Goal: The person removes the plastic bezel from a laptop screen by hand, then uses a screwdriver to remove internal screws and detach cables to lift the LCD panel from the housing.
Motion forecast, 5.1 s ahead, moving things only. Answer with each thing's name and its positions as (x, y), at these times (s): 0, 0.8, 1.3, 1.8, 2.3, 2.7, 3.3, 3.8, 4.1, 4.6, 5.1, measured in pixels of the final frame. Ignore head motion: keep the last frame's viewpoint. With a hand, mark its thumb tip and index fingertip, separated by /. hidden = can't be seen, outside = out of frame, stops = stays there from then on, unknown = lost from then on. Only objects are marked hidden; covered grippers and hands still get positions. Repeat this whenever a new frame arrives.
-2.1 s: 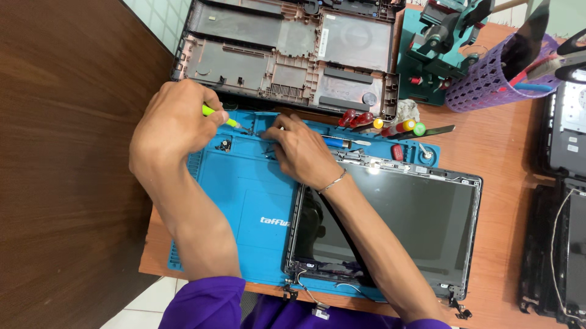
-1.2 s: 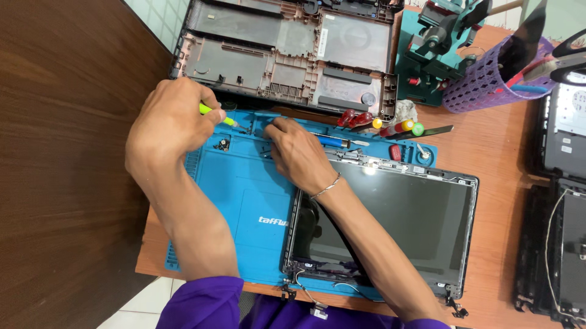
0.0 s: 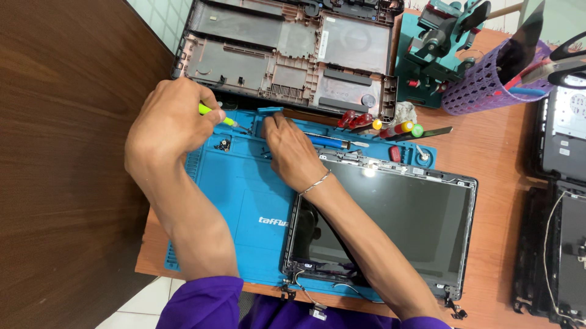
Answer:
neon green screwdriver: (219, 116) (218, 116) (216, 116) (220, 116) (234, 118) (229, 116) (219, 113) (219, 113) (223, 115) (220, 118) (237, 119)
small blue silicone compartment lid: (269, 111) (267, 113) (267, 110) (265, 114) (267, 113) (266, 112) (265, 115) (263, 115) (265, 116) (267, 124) (269, 123)
left hand: (219, 115)/(215, 110) (217, 115)/(212, 112) (216, 114)/(211, 111) (219, 116)/(216, 112) (231, 116)/(229, 110) (226, 115)/(224, 112) (219, 112)/(215, 108) (219, 112)/(216, 110) (221, 113)/(219, 110) (222, 116)/(220, 109) (238, 117)/(236, 110)
right hand: (281, 156)/(268, 132) (271, 143)/(268, 135) (263, 152)/(261, 146) (278, 142)/(268, 124) (267, 140)/(269, 132) (263, 145)/(266, 131) (266, 150)/(264, 130) (254, 152)/(263, 129) (262, 153)/(264, 130) (289, 149)/(273, 130) (318, 173)/(308, 148)

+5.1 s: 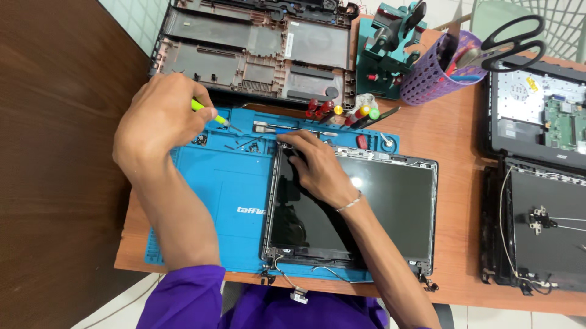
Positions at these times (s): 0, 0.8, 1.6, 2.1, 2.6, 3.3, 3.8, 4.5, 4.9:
neon green screwdriver: (211, 113) (272, 132) (281, 131) hidden hidden hidden hidden hidden hidden
left hand: (211, 112)/(208, 106) (271, 124)/(261, 122) (279, 121)/(267, 122) (288, 127)/(289, 122) (288, 123)/(284, 126) (293, 128)/(291, 128) (289, 132)/(291, 125) (284, 125)/(285, 123) (286, 133)/(286, 130)
right hand: (292, 161)/(280, 137) (300, 170)/(300, 148) (294, 172)/(295, 147) stops

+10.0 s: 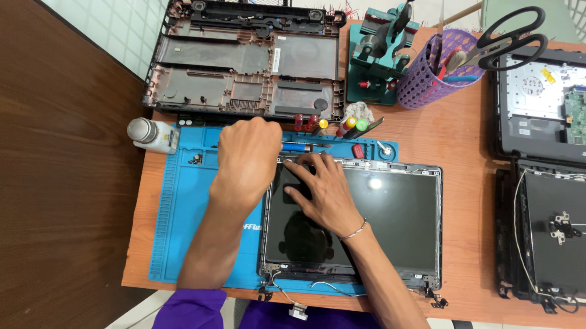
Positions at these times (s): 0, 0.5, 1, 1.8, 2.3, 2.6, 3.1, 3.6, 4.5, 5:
neon green screwdriver: hidden hidden hidden hidden hidden hidden (213, 142) (183, 145) (188, 142) (204, 139)
left hand: (274, 147)/(266, 147) (273, 142)/(258, 145) (275, 141)/(260, 144) (259, 142)/(255, 145) (270, 142)/(259, 146) (269, 143)/(254, 148) (219, 142)/(205, 140) (188, 147)/(181, 144) (188, 141)/(183, 139) (198, 136)/(195, 132)
right hand: (288, 191)/(287, 163) (289, 191)/(288, 163) (288, 194)/(291, 162) (288, 194)/(291, 162) (287, 194)/(290, 162) (287, 194)/(290, 162) (277, 188)/(276, 161) (252, 179)/(244, 161) (252, 166)/(234, 131) (243, 154)/(229, 121)

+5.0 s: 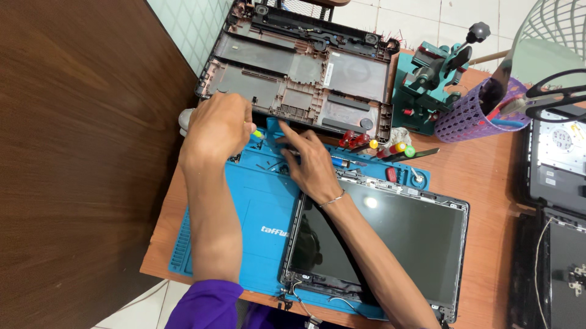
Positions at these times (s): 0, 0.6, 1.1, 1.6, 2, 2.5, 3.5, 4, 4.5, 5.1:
neon green screwdriver: (255, 132) (249, 130) (246, 128) (220, 122) (221, 121) (228, 123) (298, 203) (335, 246) stops
laptop bottom case: (299, 73) (299, 73) (299, 73) (300, 72) (301, 73) (302, 72) (310, 94) stops
small blue silicone compartment lid: (275, 128) (276, 128) (274, 140) stops
left hand: (250, 127)/(247, 123) (246, 125)/(242, 125) (244, 125)/(238, 125) (222, 120)/(214, 120) (223, 119)/(215, 119) (225, 119)/(219, 116) (276, 186)/(267, 182) (292, 220)/(287, 218) (296, 223)/(292, 223) (293, 221)/(293, 225)
right hand: (284, 154)/(280, 120) (285, 155)/(282, 119) (285, 159)/(282, 136) (311, 137)/(302, 110) (313, 139)/(302, 117) (316, 148)/(307, 118) (362, 213)/(367, 210) (447, 252)/(462, 228) (450, 265)/(470, 238) (444, 267)/(468, 240)

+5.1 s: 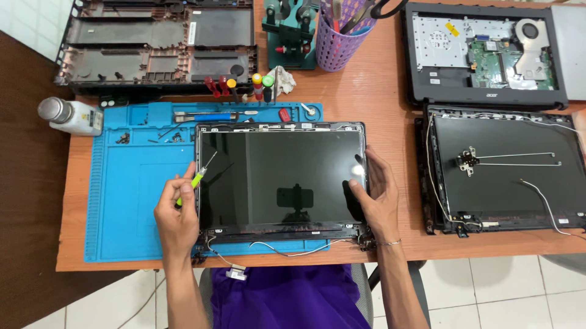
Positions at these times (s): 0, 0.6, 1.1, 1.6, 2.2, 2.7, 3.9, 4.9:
neon green screwdriver: (195, 181) (185, 182) (164, 187) (121, 227) (109, 231) (93, 236) stops
metal hinge with long bracket: (199, 196) (199, 196) (199, 196) (199, 196) (199, 196) (189, 200) (193, 202) (245, 174)
left hand: (188, 181)/(196, 186) (179, 182)/(190, 187) (169, 184)/(178, 184) (171, 219)/(171, 221) (159, 222)/(153, 220) (187, 247)/(179, 239) (198, 264)/(195, 255) (219, 245)/(216, 238)
right hand: (350, 182)/(367, 151) (349, 183)/(366, 150) (347, 178)/(357, 149) (245, 228)/(238, 198) (209, 263)/(201, 237) (202, 260)/(204, 237) (211, 225)/(205, 209) (242, 197)/(242, 198)

